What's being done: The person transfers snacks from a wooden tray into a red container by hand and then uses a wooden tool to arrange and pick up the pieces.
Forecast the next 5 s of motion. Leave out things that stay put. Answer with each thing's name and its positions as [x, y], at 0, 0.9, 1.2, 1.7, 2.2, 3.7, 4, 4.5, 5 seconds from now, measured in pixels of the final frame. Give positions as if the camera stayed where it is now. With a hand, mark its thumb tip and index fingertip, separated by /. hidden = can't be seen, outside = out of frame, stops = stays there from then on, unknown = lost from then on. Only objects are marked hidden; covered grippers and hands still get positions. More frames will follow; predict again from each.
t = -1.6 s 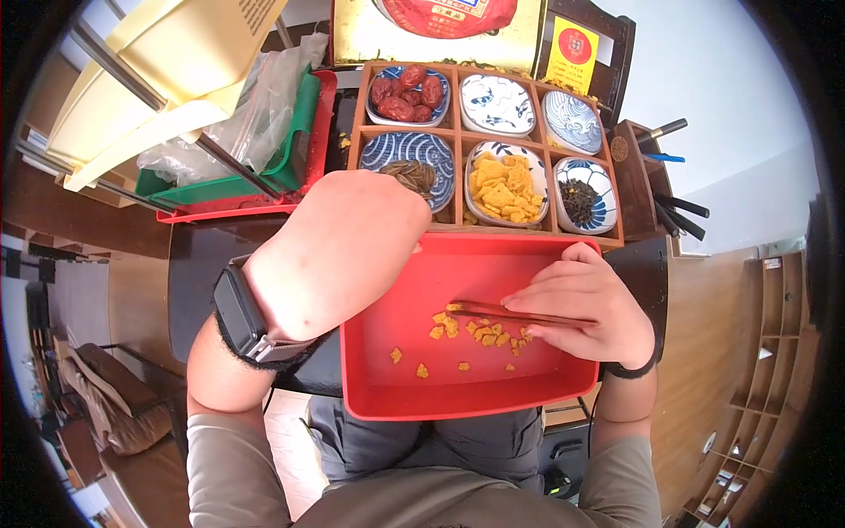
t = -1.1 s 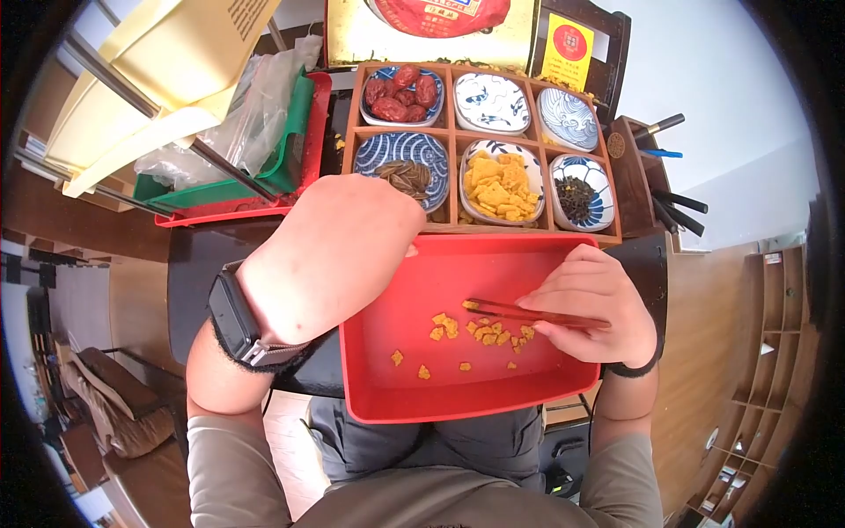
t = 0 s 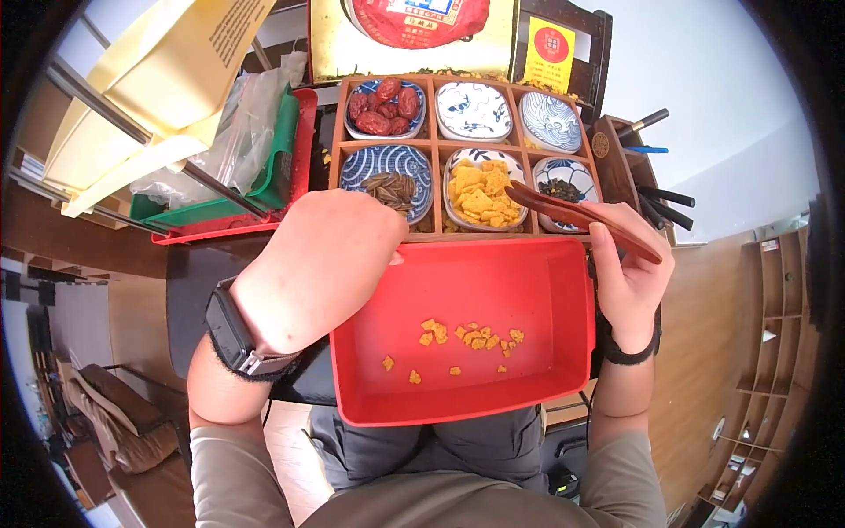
wooden tongs: [584, 219] [574, 290] [541, 326] [532, 336] [542, 336] [598, 269] [565, 327] stops
right hand: [588, 225]/[585, 204] [575, 303]/[570, 281] [538, 337]/[534, 322] [528, 347]/[524, 330] [537, 345]/[533, 327] [613, 267]/[605, 252] [561, 332]/[558, 321] [564, 334]/[569, 329] [555, 331]/[561, 329]

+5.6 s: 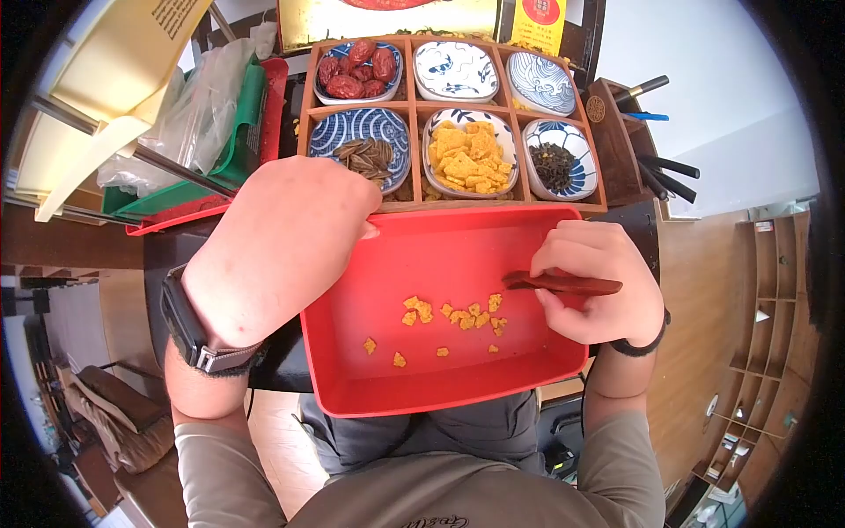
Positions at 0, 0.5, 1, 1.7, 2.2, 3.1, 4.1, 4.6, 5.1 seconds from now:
wooden tongs: [562, 282] [564, 291] [551, 299] [549, 298] [590, 259] [602, 207] [551, 298] [549, 304] [547, 308]
yellow snack piece: [495, 302] [495, 302] [493, 306] [489, 304] [490, 254] hidden hidden hidden hidden
right hand: [547, 293]/[549, 278] [550, 310]/[548, 285] [537, 311]/[539, 296] [527, 314]/[545, 294] [569, 269]/[581, 249] [593, 212]/[600, 191] [537, 315]/[539, 298] [536, 325]/[537, 307] [531, 325]/[540, 311]

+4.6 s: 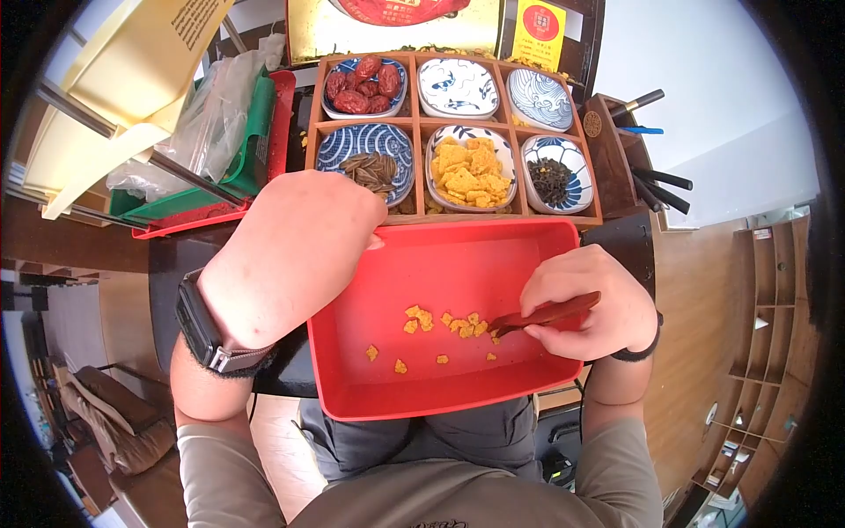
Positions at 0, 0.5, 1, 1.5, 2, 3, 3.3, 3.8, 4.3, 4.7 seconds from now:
wooden tongs: [545, 313] [543, 317] [548, 324] [589, 240] [592, 193] [560, 295] [554, 310] stops
yellow snack piece: [481, 327] [481, 327] [484, 332] [489, 225] hidden hidden hidden hidden hidden hidden
right hand: [532, 333]/[534, 316] [527, 332]/[536, 319] [530, 342]/[543, 324] [571, 251]/[584, 234] [574, 202]/[583, 183] [549, 311]/[550, 297] [542, 325]/[547, 312] [538, 323]/[546, 313] stops

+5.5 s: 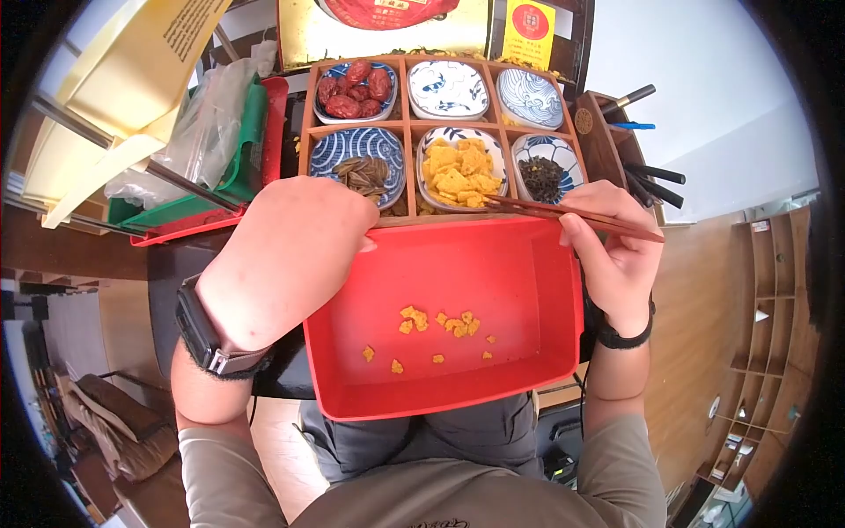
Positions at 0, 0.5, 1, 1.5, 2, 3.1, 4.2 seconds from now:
wooden tongs: [574, 216] [582, 209] [556, 291] [542, 319] [538, 323] [555, 315] [586, 230]
right hand: [557, 221]/[562, 208] [569, 214]/[574, 200] [543, 310]/[540, 292] [532, 335]/[531, 322] [529, 340]/[530, 328] [537, 340]/[547, 317] [574, 230]/[580, 218]

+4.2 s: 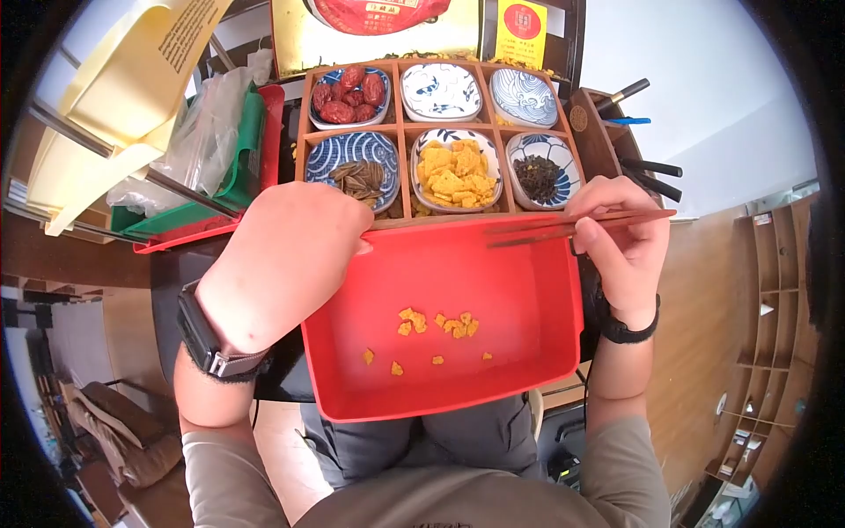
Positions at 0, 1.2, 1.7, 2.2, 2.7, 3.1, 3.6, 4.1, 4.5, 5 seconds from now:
wooden tongs: [581, 226] [536, 343] [535, 339] [530, 343] [530, 333] [534, 339] [527, 351] [528, 347] [562, 303] [583, 191]
yellow snack piece: [487, 355] [492, 355] [484, 352] [492, 354] [485, 351] [479, 362] [480, 363] [477, 357] [467, 322] [495, 175]
right hand: [569, 226]/[574, 214] [530, 361]/[521, 352] [530, 354]/[520, 344] [525, 361]/[516, 350] [523, 356]/[523, 341] [525, 359]/[522, 345] [519, 370]/[514, 357] [516, 373]/[520, 351] [546, 336]/[549, 300] [573, 200]/[580, 181]

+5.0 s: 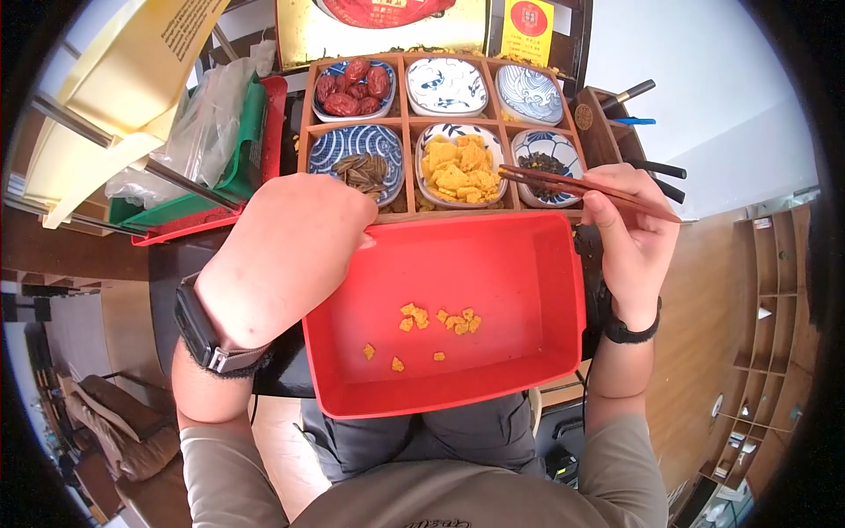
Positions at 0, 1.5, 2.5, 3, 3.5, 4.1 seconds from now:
wooden tongs: [589, 190] [536, 310] [535, 310] [538, 311] [582, 238] [587, 185]
yellow snack piece: [474, 323] [471, 326] [474, 326] [471, 322] [483, 246] hidden
right hand: [579, 199]/[586, 180] [525, 326]/[524, 311] [524, 330]/[521, 313] [526, 336]/[526, 312] [574, 250]/[577, 227] [575, 192]/[578, 172]

